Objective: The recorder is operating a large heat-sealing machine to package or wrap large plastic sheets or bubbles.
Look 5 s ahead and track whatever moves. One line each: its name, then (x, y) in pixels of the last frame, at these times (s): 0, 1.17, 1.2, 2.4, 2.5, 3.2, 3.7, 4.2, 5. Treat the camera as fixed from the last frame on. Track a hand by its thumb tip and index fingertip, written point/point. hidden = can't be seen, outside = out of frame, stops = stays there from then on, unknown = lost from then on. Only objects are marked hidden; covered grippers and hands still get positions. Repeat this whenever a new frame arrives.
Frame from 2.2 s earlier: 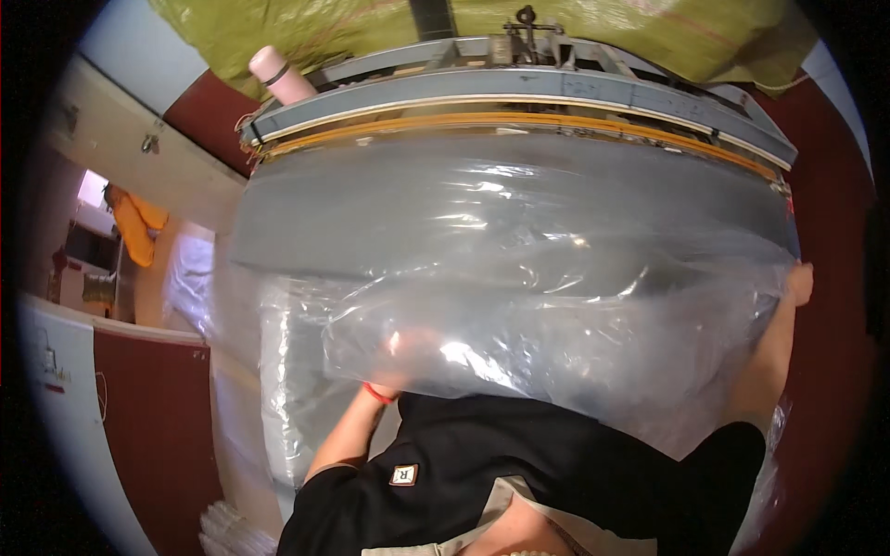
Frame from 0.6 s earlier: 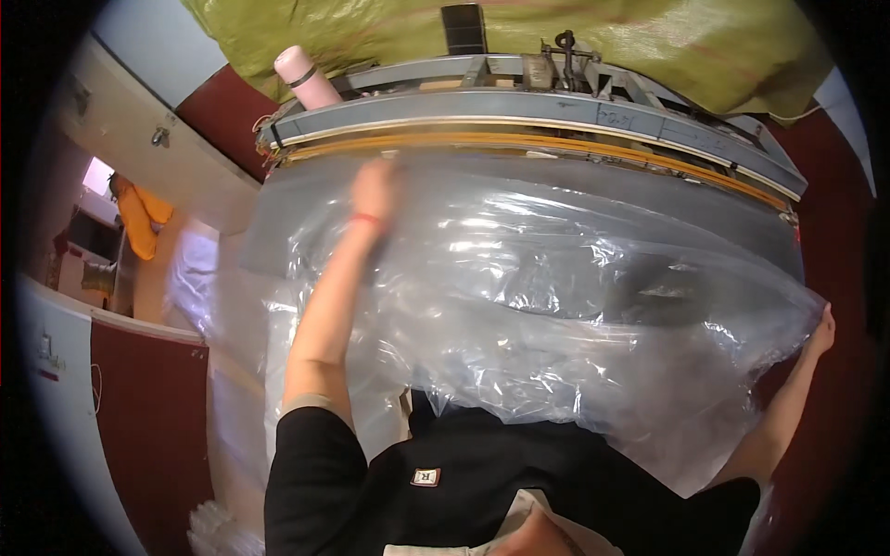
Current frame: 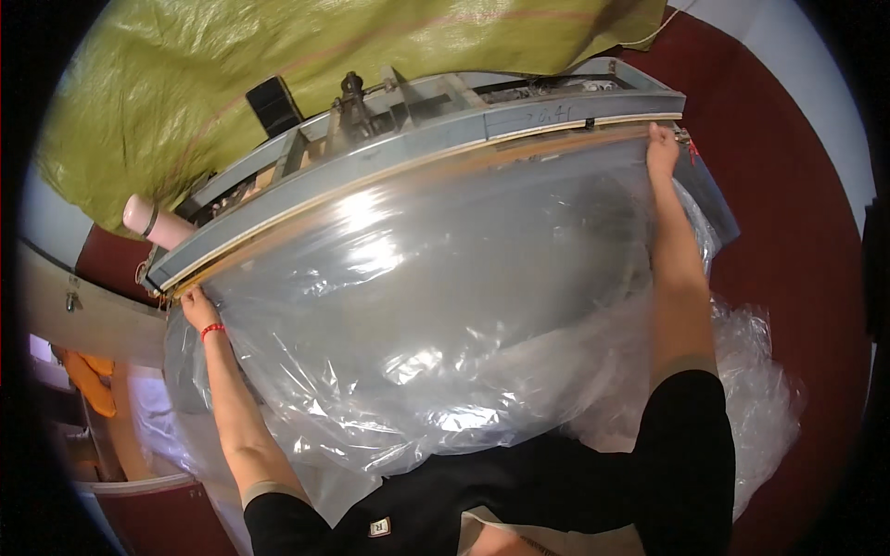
clear plastic sheet: (452, 306) (373, 373) (361, 382) (474, 365) (490, 357) (565, 333) (556, 333) (452, 379) (419, 356)
left hand: (194, 283)/(199, 290) (191, 370)/(191, 368) (192, 383)/(192, 381) (189, 333)/(185, 331) (208, 328)/(200, 317) (575, 347)/(601, 320) (525, 375)/(574, 340) (346, 441)/(357, 414) (278, 349)/(261, 325)
right hand: (651, 124)/(654, 131) (582, 103)/(591, 78) (471, 107)/(476, 76) (733, 203)/(737, 209) (725, 205)/(730, 210) (725, 206)/(728, 208) (728, 202)/(730, 204) stops

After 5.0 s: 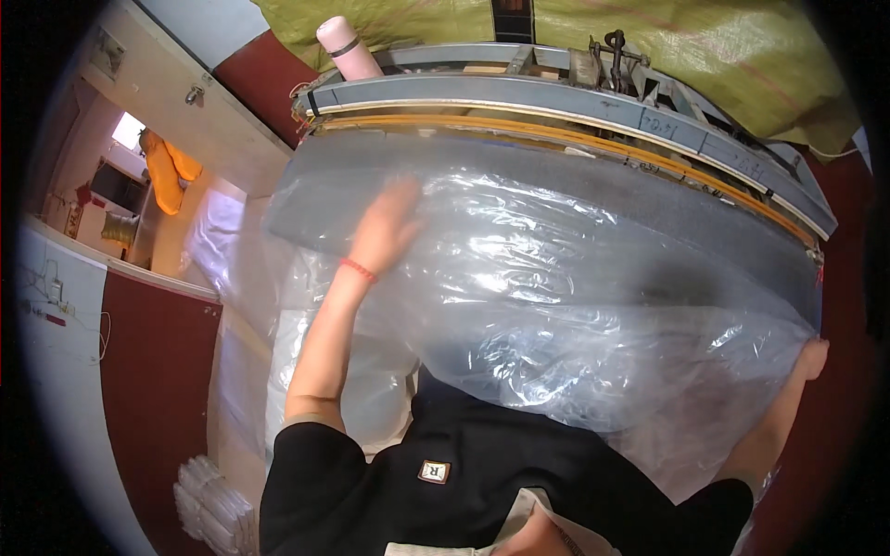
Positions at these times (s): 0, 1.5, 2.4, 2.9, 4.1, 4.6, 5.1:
clear plastic sheet: (535, 299) (600, 265) (559, 299) (520, 326) (510, 298) (515, 283) (591, 324)
left hand: (418, 218)/(415, 189) (333, 123)/(334, 133) (392, 162)/(396, 164) (395, 181)/(390, 186) (264, 257)/(264, 252) (319, 188)/(295, 175) (469, 171)/(478, 169)
right hand: (820, 335)/(821, 341) (808, 239)/(808, 247) (840, 377)/(841, 389) (472, 180)/(456, 148) (778, 235)/(776, 235) (816, 317)/(817, 321) (812, 309)/(812, 317)

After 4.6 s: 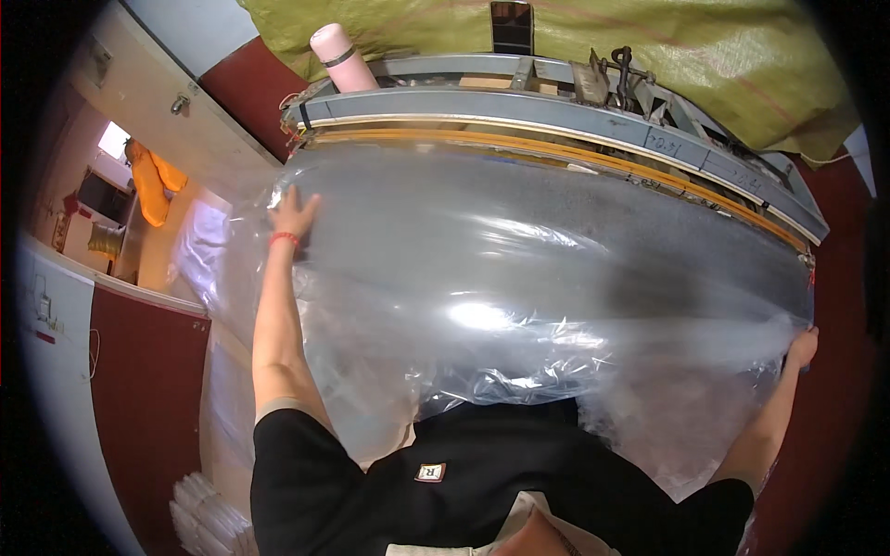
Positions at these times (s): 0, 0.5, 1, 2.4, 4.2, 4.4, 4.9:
clear plastic sheet: (521, 299) (591, 335) (660, 333) (665, 327) (533, 286) (537, 306) (538, 306)
left hand: (316, 200)/(291, 185) (480, 189)/(487, 185) (737, 388)/(760, 362) (745, 362)/(754, 359) (352, 193)/(356, 160) (373, 251)/(367, 216) (438, 209)/(433, 175)
right hand: (811, 322)/(811, 325) (807, 315)/(806, 322) (812, 323)/(808, 326) (815, 323)/(810, 326) (817, 332)/(816, 337) (817, 339)/(817, 345) (817, 340)/(815, 347)

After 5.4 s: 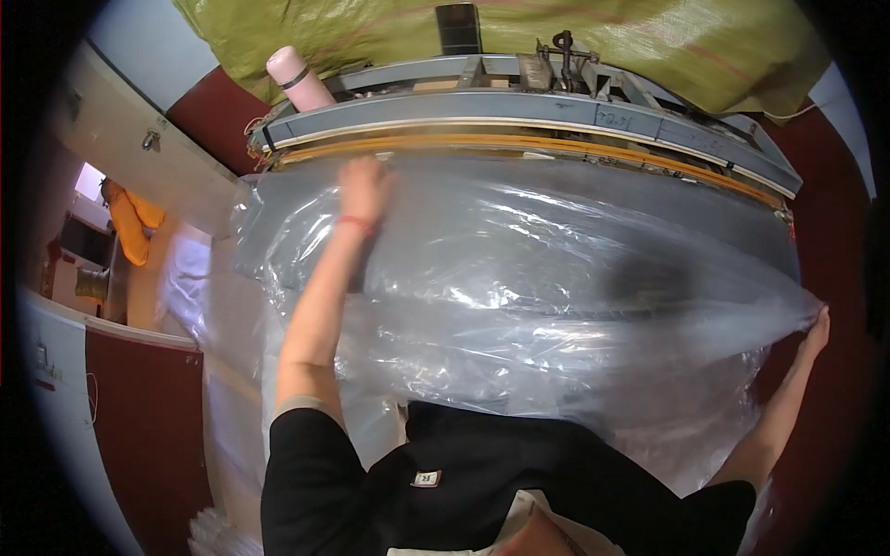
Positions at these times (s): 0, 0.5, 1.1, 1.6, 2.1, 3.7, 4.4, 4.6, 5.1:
clear plastic sheet: (528, 299) (567, 267) (563, 266) (505, 277) (525, 297) (516, 307) (520, 294) (530, 293) (539, 308)
left hand: (390, 174)/(382, 171) (302, 158)/(304, 166) (302, 153)/(309, 159) (270, 181)/(265, 180) (307, 287)/(311, 269) (359, 277)/(342, 233) (357, 171)/(359, 179) (381, 167)/(376, 164) (396, 175)/(389, 173)
right hand: (826, 308)/(821, 304) (773, 202)/(770, 205) (783, 213)/(784, 211) (597, 118)/(606, 108) (725, 234)/(730, 238) (758, 259)/(761, 266) (759, 264)/(763, 272) (766, 276)/(766, 283) (783, 292)/(780, 296)

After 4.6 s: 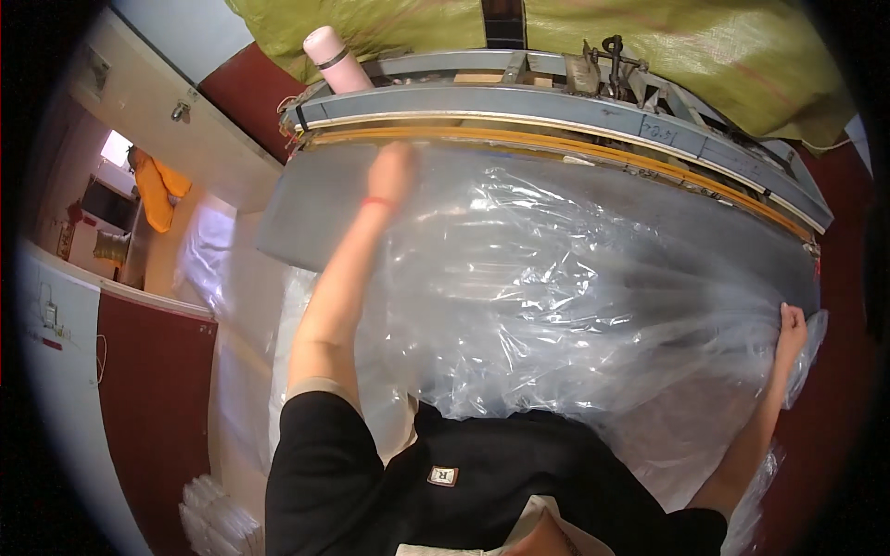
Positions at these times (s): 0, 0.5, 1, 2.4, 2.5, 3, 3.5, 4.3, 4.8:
clear plastic sheet: (556, 299) (563, 315) (561, 290) (524, 338) (523, 342) (511, 324) (502, 292) (579, 340) (591, 344)
left hand: (416, 156)/(412, 152) (432, 165)/(424, 162) (367, 134)/(368, 139) (455, 201)/(457, 192) (457, 212)/(457, 202) (427, 310)/(438, 298) (219, 213)/(202, 215) (396, 255)/(410, 277) (541, 375)/(548, 365)
right hand: (787, 308)/(787, 316) (801, 326)/(798, 330) (774, 212)/(774, 218) (742, 282)/(744, 283) (649, 223)/(652, 219) (588, 122)/(580, 118) (816, 259)/(816, 254) (812, 309)/(811, 317) (810, 303)/(809, 310)

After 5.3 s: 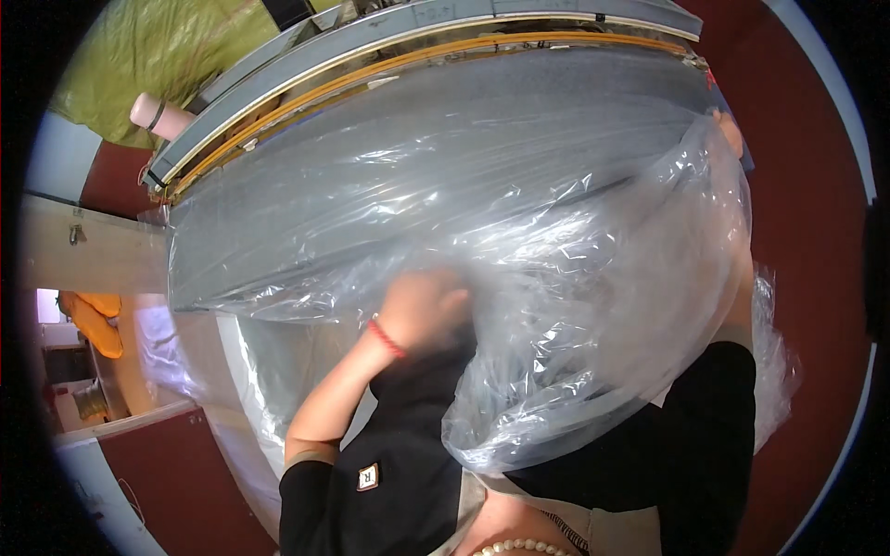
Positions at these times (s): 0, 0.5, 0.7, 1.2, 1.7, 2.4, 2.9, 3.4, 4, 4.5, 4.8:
clear plastic sheet: (501, 257) (494, 257) (492, 259) (457, 266) (430, 257) (382, 214) (439, 239) (432, 234) (450, 200) (454, 181) (428, 199)
left hand: (463, 294)/(455, 290) (416, 299)/(424, 291) (381, 320)/(374, 281) (321, 354)/(313, 315) (252, 328)/(252, 311) (230, 349)/(212, 324) (274, 229)/(268, 207) (276, 175)/(270, 162) (202, 173)/(209, 180) stops

